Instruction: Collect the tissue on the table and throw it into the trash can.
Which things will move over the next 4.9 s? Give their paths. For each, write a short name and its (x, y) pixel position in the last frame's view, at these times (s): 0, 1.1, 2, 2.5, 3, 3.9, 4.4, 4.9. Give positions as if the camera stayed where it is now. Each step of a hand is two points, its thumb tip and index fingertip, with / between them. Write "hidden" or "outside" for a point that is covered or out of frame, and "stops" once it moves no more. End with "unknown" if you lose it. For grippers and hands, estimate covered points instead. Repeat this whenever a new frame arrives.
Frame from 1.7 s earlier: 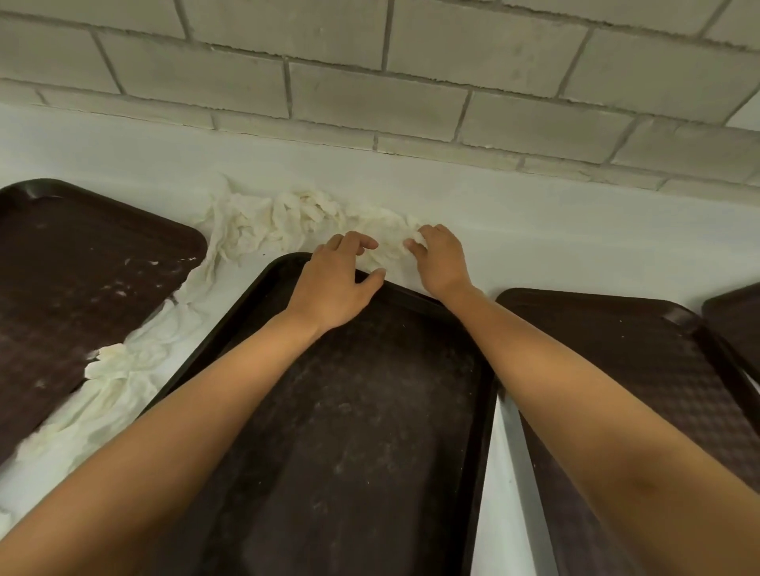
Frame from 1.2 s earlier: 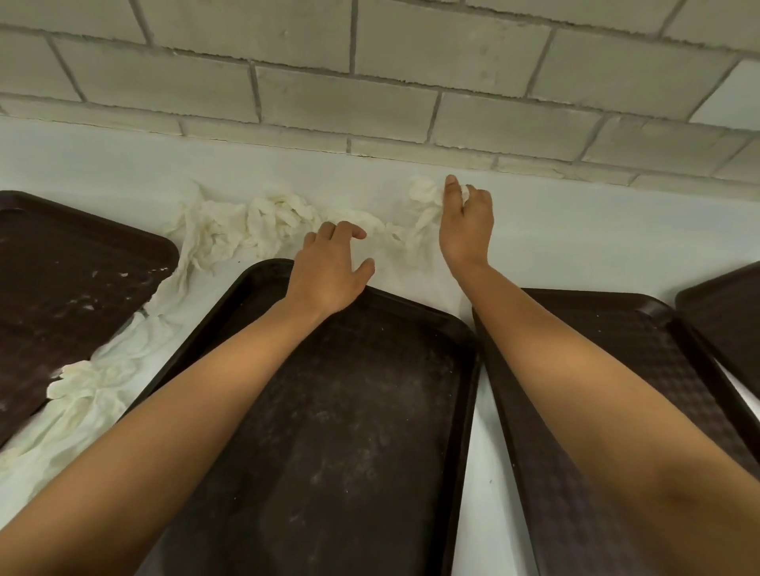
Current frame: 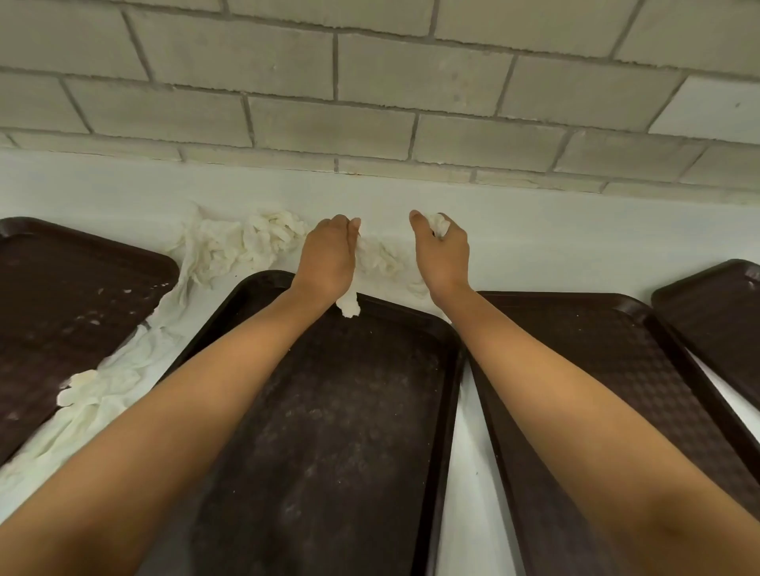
crumpled white tissue: (438, 226) (516, 455) outside outside outside outside outside hidden
crumpled white tissue: (348, 291) (447, 465) outside outside outside outside outside hidden
left hand: (351, 214)/(350, 240) (445, 371)/(445, 369) outside outside outside outside outside outside
right hand: (416, 213)/(431, 241) (504, 356)/(525, 408) outside outside outside outside outside outside

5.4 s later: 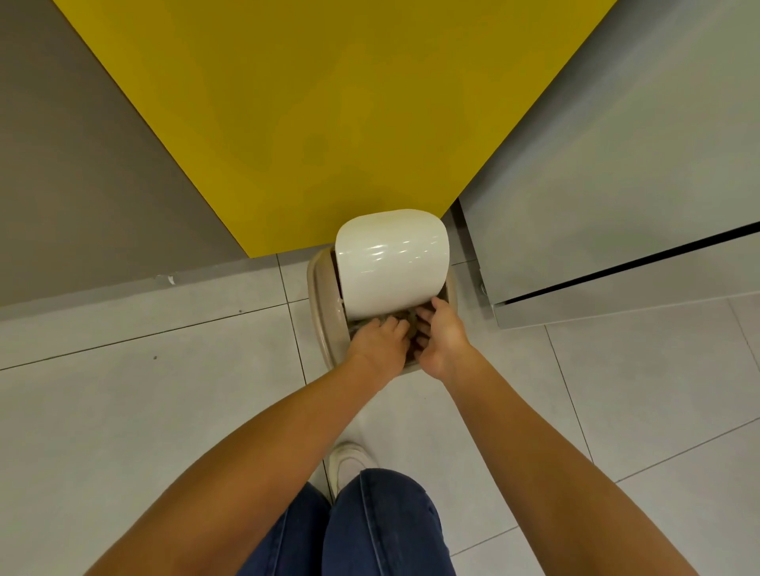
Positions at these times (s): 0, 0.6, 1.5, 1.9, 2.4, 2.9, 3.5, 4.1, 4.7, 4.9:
white trash can swing lid: (393, 261) (392, 287) stops
left hand: (392, 349)/(405, 326) (357, 311)/(372, 288) unknown

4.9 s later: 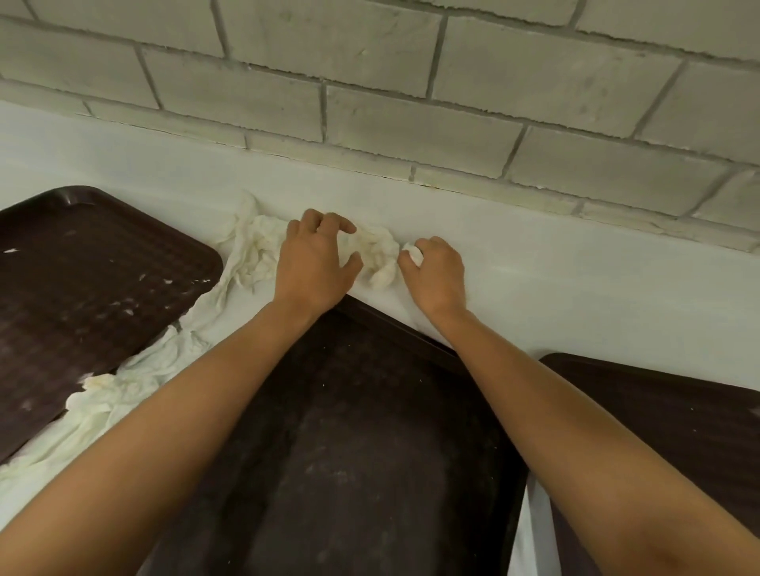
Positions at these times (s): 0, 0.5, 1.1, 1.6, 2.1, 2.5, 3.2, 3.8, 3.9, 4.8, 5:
crumpled white tissue: (412, 253) (435, 251) (474, 240) (528, 267) (572, 394) (683, 540) outside hidden hidden outside outside
crumpled white tissue: (368, 252) (402, 261) (409, 257) (445, 310) (500, 415) (622, 562) hidden hidden hidden outside outside
left hand: (357, 251)/(345, 223) (398, 275)/(403, 239) (410, 256)/(388, 263) (438, 248)/(397, 303) (463, 358)/(448, 399) (577, 504)/(593, 556) unknown
right hand: (405, 250)/(408, 265) (418, 238)/(434, 261) (464, 217)/(471, 246) (530, 254)/(527, 277) (593, 332)/(609, 376) (745, 454)/outside unknown

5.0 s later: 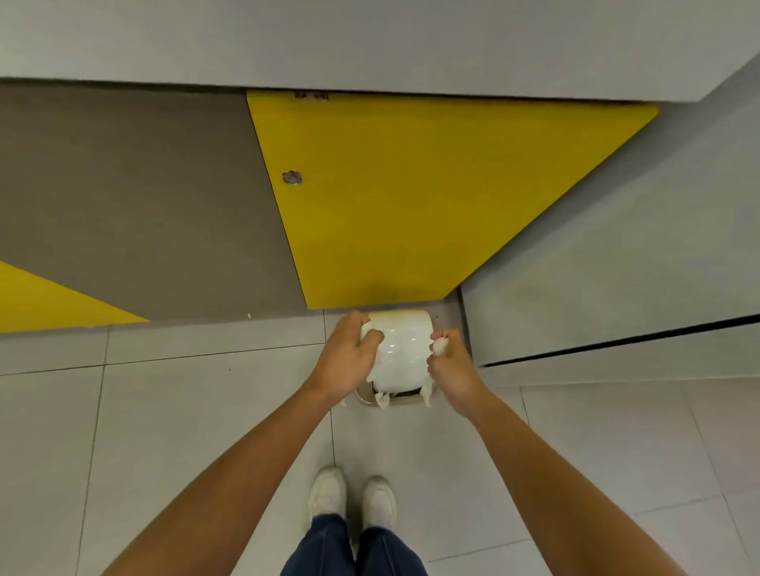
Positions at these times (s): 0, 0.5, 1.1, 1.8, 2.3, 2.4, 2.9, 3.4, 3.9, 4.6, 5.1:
crumpled white tissue: (433, 366) (414, 374) (412, 373) hidden hidden hidden hidden hidden hidden hidden hidden
crumpled white tissue: (368, 344) (386, 373) (401, 395) (405, 383) hidden hidden hidden hidden hidden hidden hidden
white trash can swing lid: (400, 350) (400, 350) (403, 332) (404, 330) (400, 348) (400, 348) (400, 348) (400, 348) (400, 348) hidden hidden
left hand: (374, 325)/(375, 328) (374, 367)/(387, 351) (394, 385)/(403, 374) (393, 377)/(405, 363) (379, 371)/(392, 346) (386, 372)/(393, 344) (272, 297)/(263, 239) unknown
right hand: (435, 365)/(428, 337) (397, 380)/(401, 377) (410, 359)/(401, 363) (410, 358)/(402, 361) (420, 353)/(411, 357) (424, 349)/(412, 353) (338, 227)/(327, 229) unknown

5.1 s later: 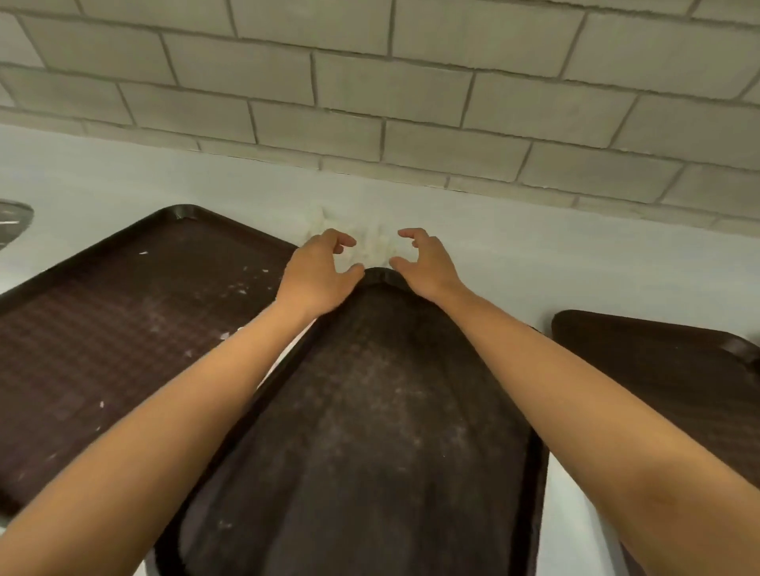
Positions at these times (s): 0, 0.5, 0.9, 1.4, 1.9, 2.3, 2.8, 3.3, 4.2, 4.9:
crumpled white tissue: (376, 245) (360, 246) (367, 233) (391, 201) (401, 231) (396, 237) (403, 242) (403, 243) (516, 333) outside
crumpled white tissue: (329, 232) (329, 232) (329, 232) (329, 232) (326, 229) (331, 230) (358, 234) (348, 224) (425, 343) (590, 542)
left hand: (363, 261)/(353, 238) (353, 251)/(346, 229) (344, 245)/(339, 225) (366, 245)/(357, 211) (360, 245)/(353, 233) (361, 240)/(351, 221) (339, 237)/(347, 215) (350, 204)/(340, 217) (438, 293)/(447, 313) (709, 546)/outside
right hand: (391, 257)/(398, 231) (358, 260)/(364, 239) (373, 232)/(381, 234) (411, 198)/(415, 227) (420, 220)/(421, 239) (415, 226)/(423, 239) (418, 231)/(427, 244) (415, 230)/(420, 246) (525, 308)/(537, 337) (741, 527)/outside

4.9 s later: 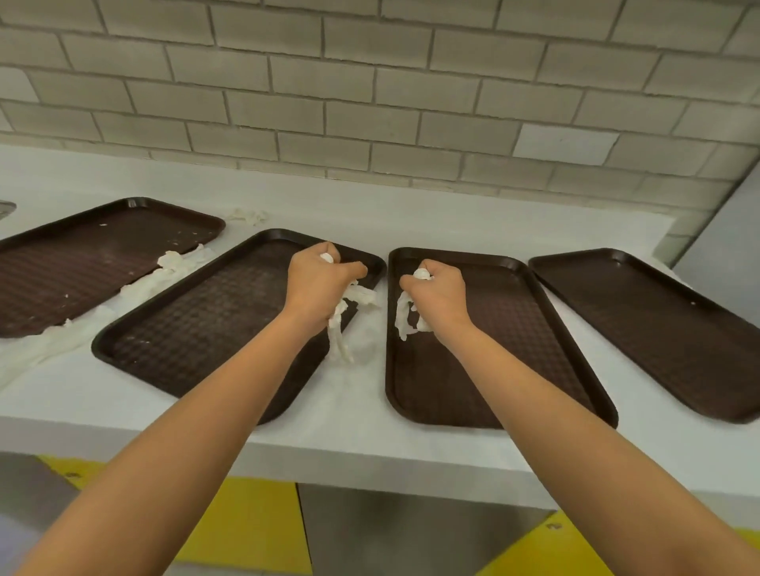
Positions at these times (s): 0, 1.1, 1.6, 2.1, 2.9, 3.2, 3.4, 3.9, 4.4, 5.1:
crumpled white tissue: (407, 309) outside outside outside outside hidden hidden hidden hidden hidden
crumpled white tissue: (344, 309) outside outside outside outside outside outside outside hidden hidden
left hand: (363, 268)/(334, 271) outside outside outside outside outside outside outside outside outside
right hand: (405, 283)/(417, 288) outside outside outside outside outside outside outside outside outside

